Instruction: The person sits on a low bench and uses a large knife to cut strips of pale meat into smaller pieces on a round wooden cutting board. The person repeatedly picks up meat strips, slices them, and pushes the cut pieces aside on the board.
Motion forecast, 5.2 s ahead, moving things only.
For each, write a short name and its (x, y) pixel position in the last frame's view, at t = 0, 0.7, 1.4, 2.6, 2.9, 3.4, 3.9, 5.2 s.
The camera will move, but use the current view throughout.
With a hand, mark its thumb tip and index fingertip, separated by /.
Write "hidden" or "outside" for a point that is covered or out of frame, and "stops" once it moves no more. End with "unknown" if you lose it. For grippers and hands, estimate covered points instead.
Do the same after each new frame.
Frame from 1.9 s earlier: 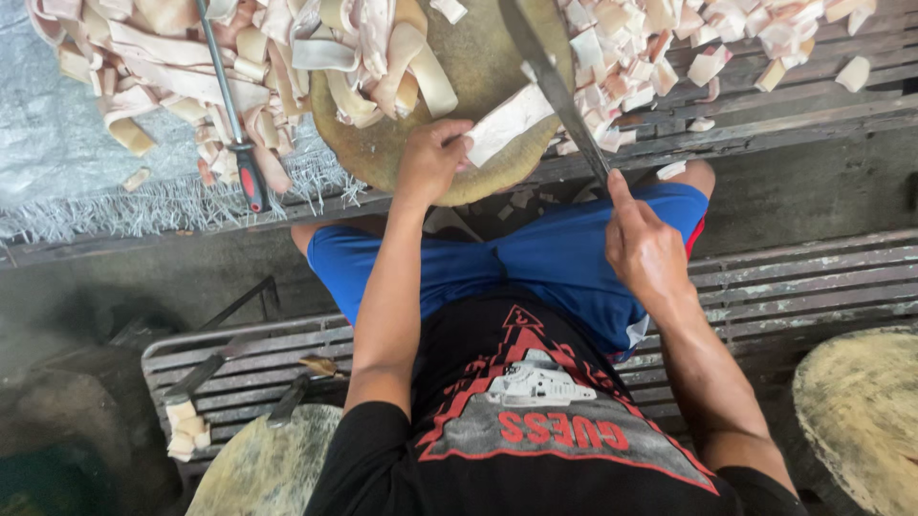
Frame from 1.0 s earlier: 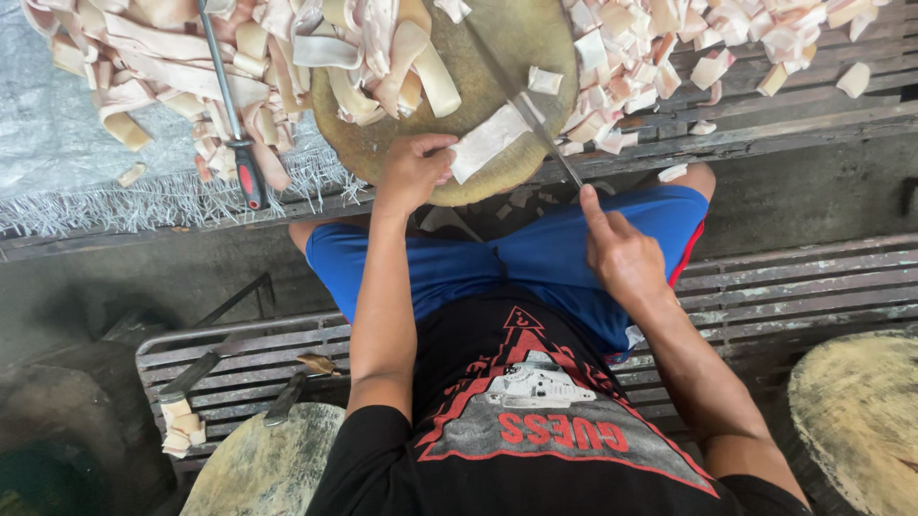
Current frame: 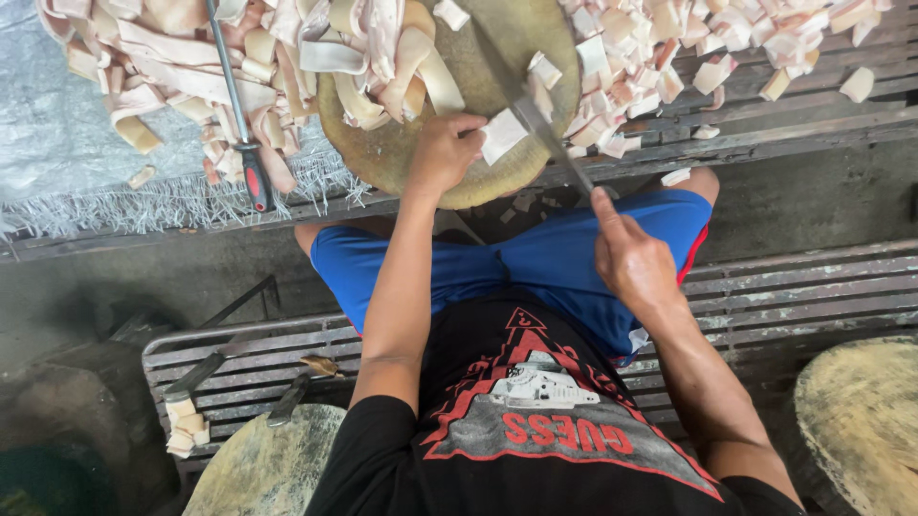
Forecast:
large knife: (535, 119) (551, 114) (545, 114) (585, 93) (598, 91) (624, 84) (616, 82) (564, 108)
cream meat strip: (439, 82) (439, 82) (438, 73) (519, 84) (518, 72) (534, 98) (525, 114) (514, 123)
white meat strip: hidden hidden hidden (469, 166) (469, 166) (469, 166) (469, 166) (489, 158)
left hand: (480, 133)/(484, 125) (471, 140)/(456, 126) (447, 74)/(442, 58) (535, 120)/(501, 74) (526, 94)/(519, 71) (496, 136)/(516, 106) (478, 139)/(495, 126) (468, 190)/(457, 143)
right hand: (605, 235)/(598, 189) (599, 246)/(611, 209) (595, 236)/(601, 194) (630, 213)/(637, 168) (631, 213)/(642, 171) (651, 204)/(668, 164) (646, 212)/(661, 172) (618, 237)/(624, 194)

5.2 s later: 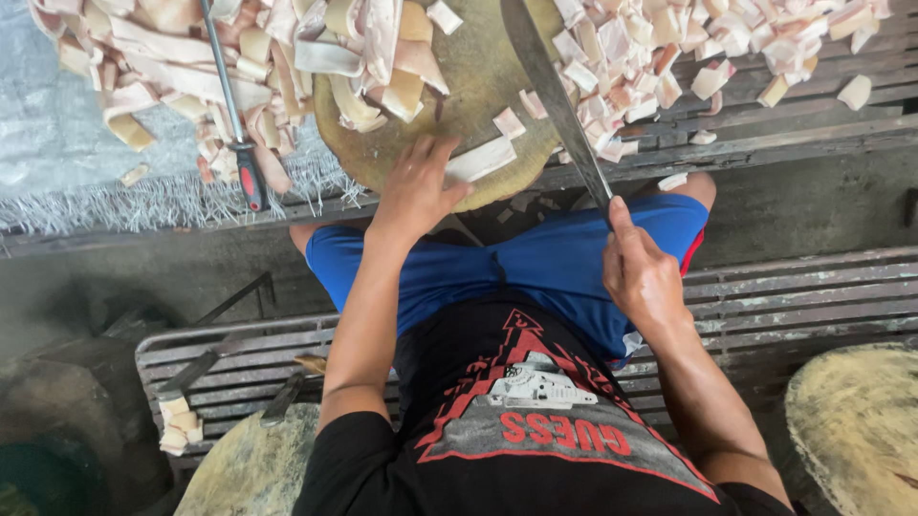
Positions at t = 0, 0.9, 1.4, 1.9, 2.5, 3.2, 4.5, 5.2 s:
large knife: (559, 109) (539, 114) (535, 121) (546, 109) (529, 147) (594, 71) (550, 98) (550, 114)
white meat strip: (480, 161) (506, 141) (506, 143) (509, 138) (504, 144) hidden hidden hidden
long pinkish-white meat strip: (380, 39) (380, 39) (380, 39) (380, 39) (385, 24) (398, 37) (510, 132) (515, 140)
left hand: (463, 190)/(452, 143) (489, 170)/(480, 145) (496, 163)/(489, 137) (509, 155)/(497, 129) (397, 68)/(373, 24) (407, 53)/(394, 10) (466, 139)/(453, 120) (486, 182)/(485, 152)
right hand: (613, 239)/(619, 196) (606, 238)/(603, 191) (605, 248)/(601, 196) (608, 239)/(612, 199) (605, 259)/(603, 223) (640, 182)/(646, 139) (612, 225)/(610, 181) (615, 236)/(612, 189)

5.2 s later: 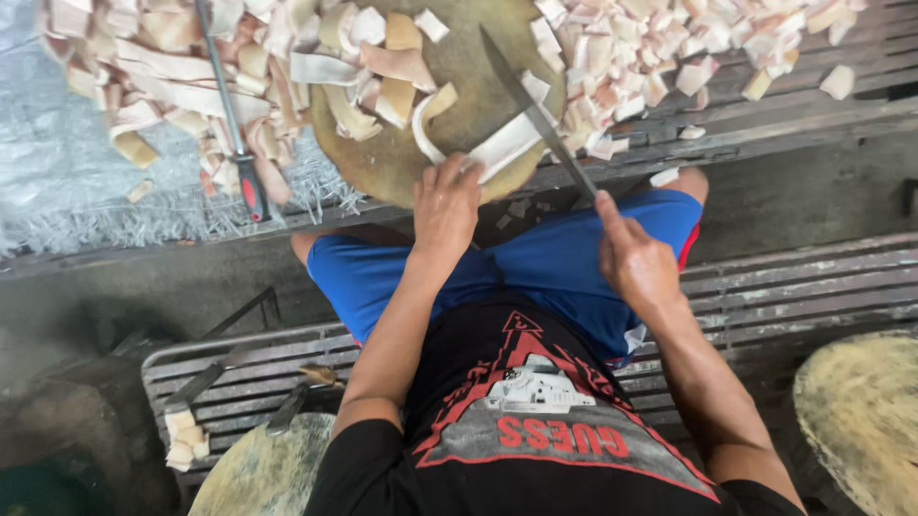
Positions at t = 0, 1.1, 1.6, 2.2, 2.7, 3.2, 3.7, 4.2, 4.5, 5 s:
large knife: (539, 118) (563, 94) (558, 103) (516, 157) (616, 52) (598, 83) (591, 94) (563, 99) (513, 138) (525, 132)
curled narrow meat strip: (426, 118) (426, 118) (426, 118) (428, 116) (456, 87) (513, 133) (506, 138) (501, 138) (499, 144) hidden
left hand: (478, 186)/(476, 155) (485, 166)/(492, 153) (482, 164)/(491, 152) (422, 147)/(395, 113) (454, 103)/(452, 79) (475, 165)/(490, 146) (477, 168)/(479, 150) (480, 165)/(482, 148) (483, 163)/(484, 148) (381, 94)/(379, 39)
right hand: (606, 236)/(602, 190) (615, 228)/(621, 187) (607, 237)/(619, 198) (601, 271)/(593, 230) (647, 149)/(655, 104) (629, 207)/(645, 171) (626, 224)/(636, 186) (611, 228)/(622, 192) (587, 248)/(582, 203) (607, 225)/(596, 187)

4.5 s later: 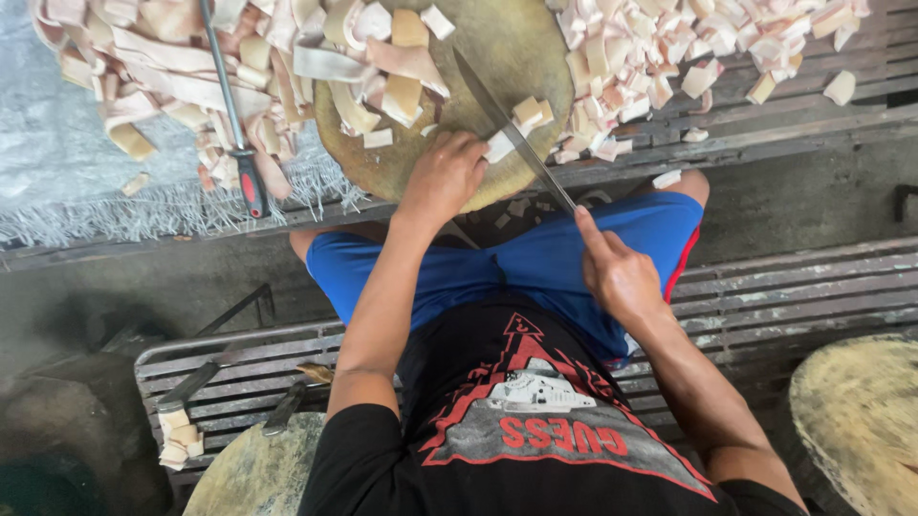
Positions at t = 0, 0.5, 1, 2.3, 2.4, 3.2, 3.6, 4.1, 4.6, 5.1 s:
large knife: (516, 138) (529, 132) (701, 38) (551, 114) (522, 144) (529, 134) (597, 96) (536, 125) (601, 106) (578, 97)
tapered pink meat strip: (409, 63) (409, 63) (409, 63) (506, 146) (504, 146) (481, 133) (522, 114) (509, 137) (525, 96) (513, 113)
left hand: (486, 162)/(487, 147) (385, 91)/(383, 35) (376, 48)/(376, 31) (470, 182)/(474, 172) (469, 179)/(473, 169) (474, 135)/(468, 123) (498, 141)/(495, 130) (469, 172)/(484, 154) (510, 148)/(502, 118) (509, 142)/(500, 129)
right hand: (589, 248)/(585, 203) (610, 226)/(600, 188) (703, 110)/(724, 58) (621, 238)/(623, 202) (613, 240)/(601, 199) (602, 240)/(598, 196) (634, 208)/(641, 164) (611, 238)/(608, 194) (643, 233)/(659, 201) (635, 231)/(643, 193)

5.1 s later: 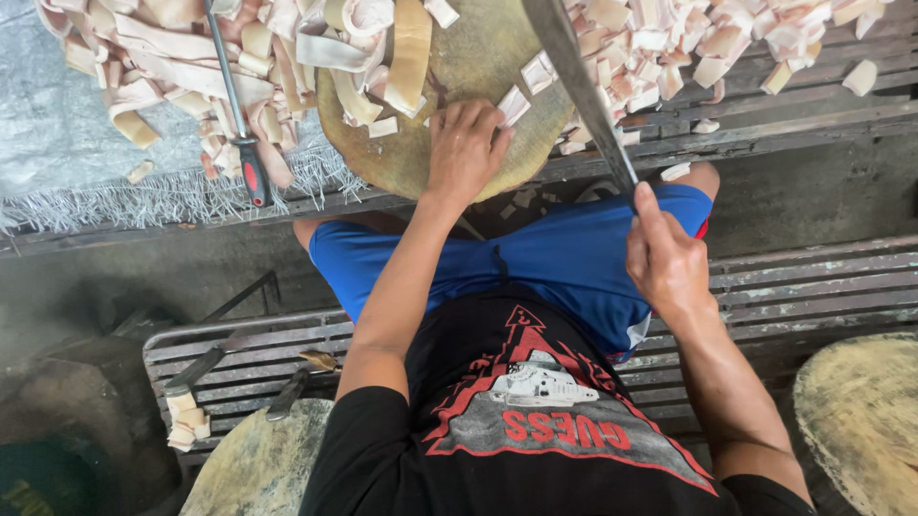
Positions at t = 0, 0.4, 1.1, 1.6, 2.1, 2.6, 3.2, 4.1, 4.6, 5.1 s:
large knife: (579, 89) (551, 97) (632, 62) (653, 83) (652, 94) (622, 88) (533, 109) (497, 126) (490, 148) (644, 48)
broad tan-skinned meat strip: (410, 56) (412, 35) (417, 32) (514, 83) (517, 130) (520, 129) (517, 131) (496, 140) (494, 138) hidden
thin cream meat strip: (356, 100) (356, 100) (356, 100) (356, 100) (356, 100) (356, 100) (356, 100) (356, 100) (330, 95) (330, 89)
left hand: (509, 135)/(500, 122) (432, 98)/(410, 62) (433, 87)/(406, 47) (484, 104)/(488, 84) (487, 175)/(481, 127) (499, 161)/(489, 127) (503, 155)/(494, 124) (488, 165)/(468, 129) (388, 112)/(345, 66) (334, 87)/(331, 68)
right hand: (637, 227)/(645, 187) (617, 224)/(618, 180) (658, 165)/(669, 121) (654, 194)/(678, 146) (648, 216)/(675, 190) (627, 223)/(647, 184) (598, 230)/(593, 186) (581, 247)/(571, 200) (594, 250)/(580, 210) (667, 141)/(680, 93)

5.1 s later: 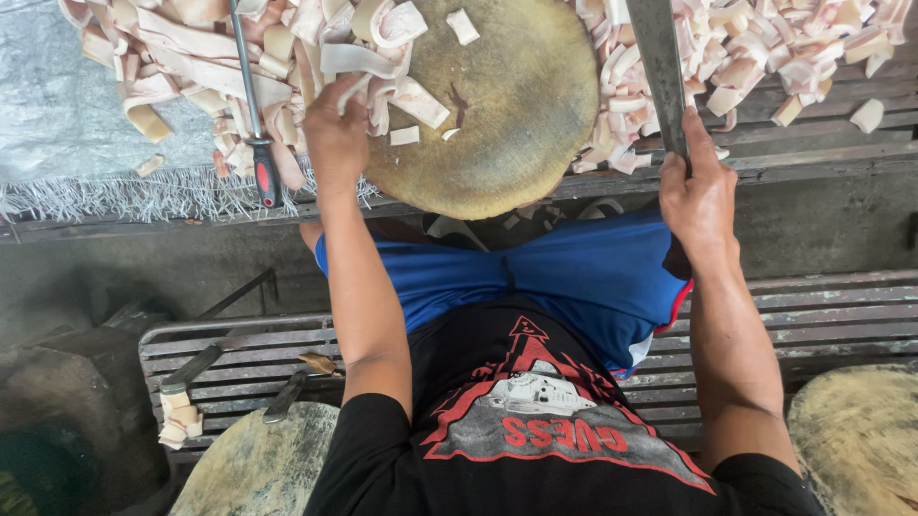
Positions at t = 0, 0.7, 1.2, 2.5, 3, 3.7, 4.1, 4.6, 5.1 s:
large knife: (660, 69) (608, 104) (585, 115) (542, 128) (574, 95) (588, 84) (594, 87) (654, 89) (550, 116)
thin cream meat strip: (351, 95) (530, 136) (517, 149) (505, 157) hidden hidden hidden hidden hidden
long folded greyish meat strip: (356, 60) (356, 60) (356, 60) (356, 60) (356, 60) (356, 60) (355, 63) (521, 53) (552, 110)
short pink-edged meat strip: (417, 102) (417, 102) (417, 102) (417, 102) (417, 102) (424, 96) (456, 105) (443, 131) (443, 131)
left hand: (354, 93)/(352, 74) (513, 157)/(511, 137) (485, 164)/(485, 144) (477, 154)/(465, 139) (379, 98)/(368, 64) (419, 120)/(403, 83) (426, 95)/(422, 81) (513, 46)/(493, 1) (489, 171)/(499, 148)
right hand: (679, 159)/(693, 113) (637, 223)/(652, 184) (629, 248)/(638, 205) (603, 260)/(606, 216) (642, 206)/(639, 167) (625, 186)/(631, 142) (623, 194)/(631, 152) (655, 197)/(676, 149) (605, 241)/(612, 197)

